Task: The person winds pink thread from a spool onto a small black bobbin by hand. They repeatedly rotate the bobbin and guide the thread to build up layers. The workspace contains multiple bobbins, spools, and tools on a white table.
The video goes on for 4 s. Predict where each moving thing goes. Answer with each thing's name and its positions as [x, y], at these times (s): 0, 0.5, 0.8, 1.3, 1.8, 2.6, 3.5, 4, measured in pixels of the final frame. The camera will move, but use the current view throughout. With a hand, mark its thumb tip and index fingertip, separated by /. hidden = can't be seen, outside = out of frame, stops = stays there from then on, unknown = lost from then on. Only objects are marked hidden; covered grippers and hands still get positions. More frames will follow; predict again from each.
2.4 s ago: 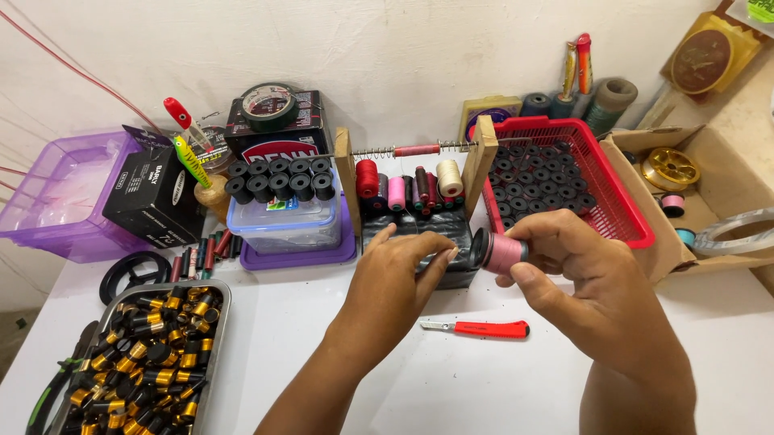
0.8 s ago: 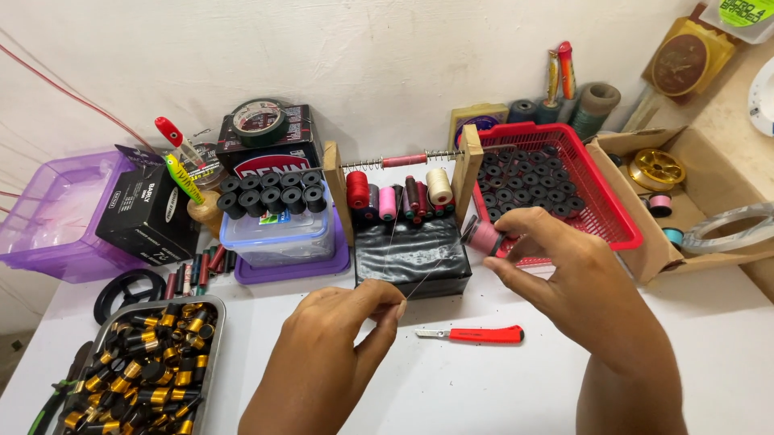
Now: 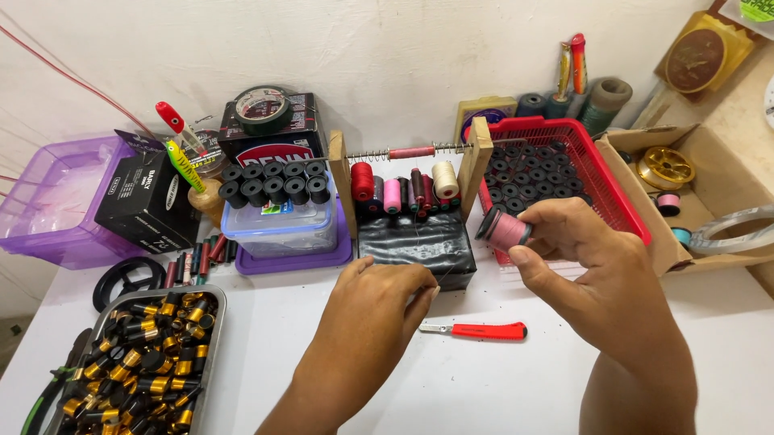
black bobbin with pink thread: [504, 231] [493, 260] [484, 280] [463, 330] [468, 260] [499, 226] [485, 259] [468, 315]
left hand: [431, 290]/[431, 299] [441, 276]/[439, 285] [440, 268]/[439, 273] [385, 228]/[391, 229] [385, 277]/[390, 261] [406, 296]/[404, 295] [438, 263]/[437, 268] [424, 245]/[427, 239]
right hand: [517, 255]/[522, 225] [515, 276]/[503, 252] [507, 296]/[494, 271] [495, 350]/[474, 322] [479, 289]/[478, 261] [505, 257]/[520, 221] [509, 278]/[498, 252] [491, 330]/[479, 304]

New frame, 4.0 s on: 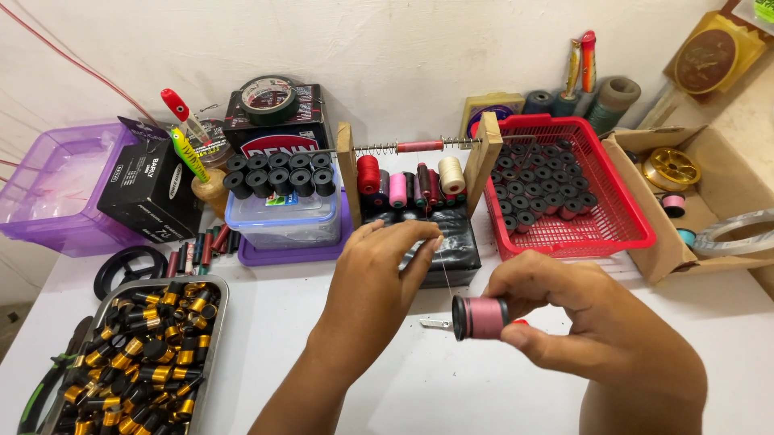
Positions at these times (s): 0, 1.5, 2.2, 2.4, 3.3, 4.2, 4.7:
black bobbin with pink thread: [480, 318] [510, 219] [490, 259] [482, 273] [462, 266] [506, 220] [491, 259]
left hand: [436, 244]/[439, 238] [429, 278]/[420, 284] [440, 262]/[437, 264] [441, 259]/[440, 255] [389, 246]/[394, 236] [422, 277]/[417, 287] [438, 260]/[437, 262]
right hand: [504, 333]/[491, 306] [515, 247]/[533, 219] [513, 278]/[504, 251] [505, 288]/[495, 264] [472, 297]/[474, 272] [515, 250]/[533, 217] [517, 279]/[509, 247]

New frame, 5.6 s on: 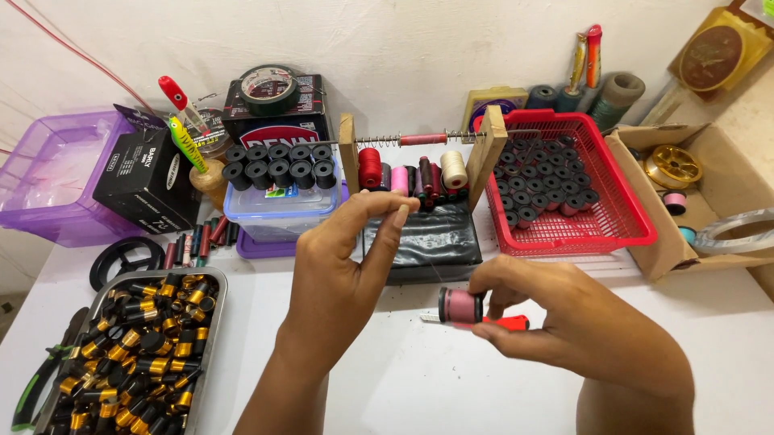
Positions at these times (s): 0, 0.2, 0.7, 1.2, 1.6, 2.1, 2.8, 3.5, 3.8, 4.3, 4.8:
black bobbin with pink thread: [461, 307] [467, 266] [501, 226] [525, 215] [511, 236] [496, 264] [462, 282] [507, 225] [518, 220] [517, 229] [500, 256]
left hand: [401, 218]/[409, 208] [398, 239]/[406, 226] [418, 286]/[421, 276] [435, 274]/[434, 281] [449, 262]/[448, 274] [446, 252]/[446, 259] [409, 225]/[413, 227] [426, 280]/[422, 282] [436, 273]/[434, 280] [454, 268]/[453, 268] [448, 252]/[450, 255]
right hand: [477, 333]/[478, 303] [474, 296]/[478, 269] [503, 261]/[520, 225] [534, 240]/[551, 210] [534, 256]/[535, 227] [523, 278]/[508, 255] [472, 313]/[476, 283] [511, 258]/[526, 223] [521, 251]/[540, 217] [533, 251]/[542, 222] [524, 270]/[514, 248]

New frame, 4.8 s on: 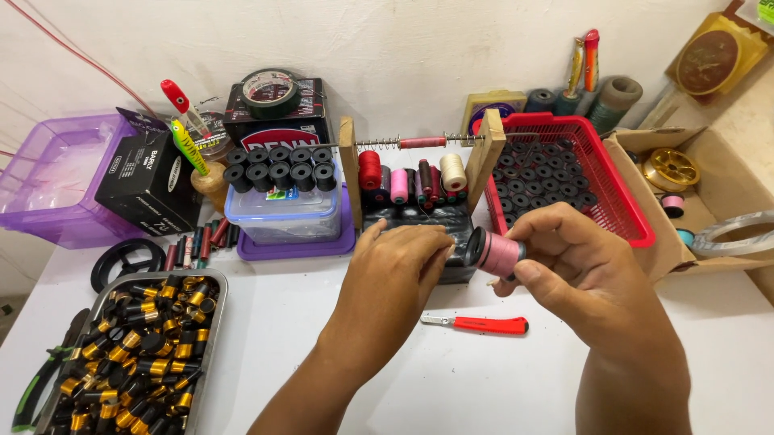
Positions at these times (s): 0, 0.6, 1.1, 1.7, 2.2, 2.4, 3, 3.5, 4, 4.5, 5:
black bobbin with pink thread: [496, 254] [467, 309] [489, 231] [519, 216] [519, 216] [520, 211] [520, 217] [498, 246] [485, 273] [467, 263] [504, 220]
left hand: [445, 250]/[447, 253] [406, 220]/[418, 210] [414, 267]/[416, 256] [431, 274]/[430, 281] [437, 269]/[434, 280] [424, 263]/[427, 263] [433, 265]/[433, 277] [440, 255]/[437, 265] [438, 247]/[441, 248] [404, 241]/[411, 230] [427, 284]/[431, 276]
right hand: [519, 267]/[510, 245] [487, 333]/[480, 302] [491, 264]/[504, 230] [523, 245]/[542, 213] [524, 244]/[546, 212] [524, 241]/[546, 210] [534, 238]/[547, 212] [527, 260]/[518, 240] [514, 285]/[499, 263] [478, 293]/[481, 262] [509, 253]/[524, 219]

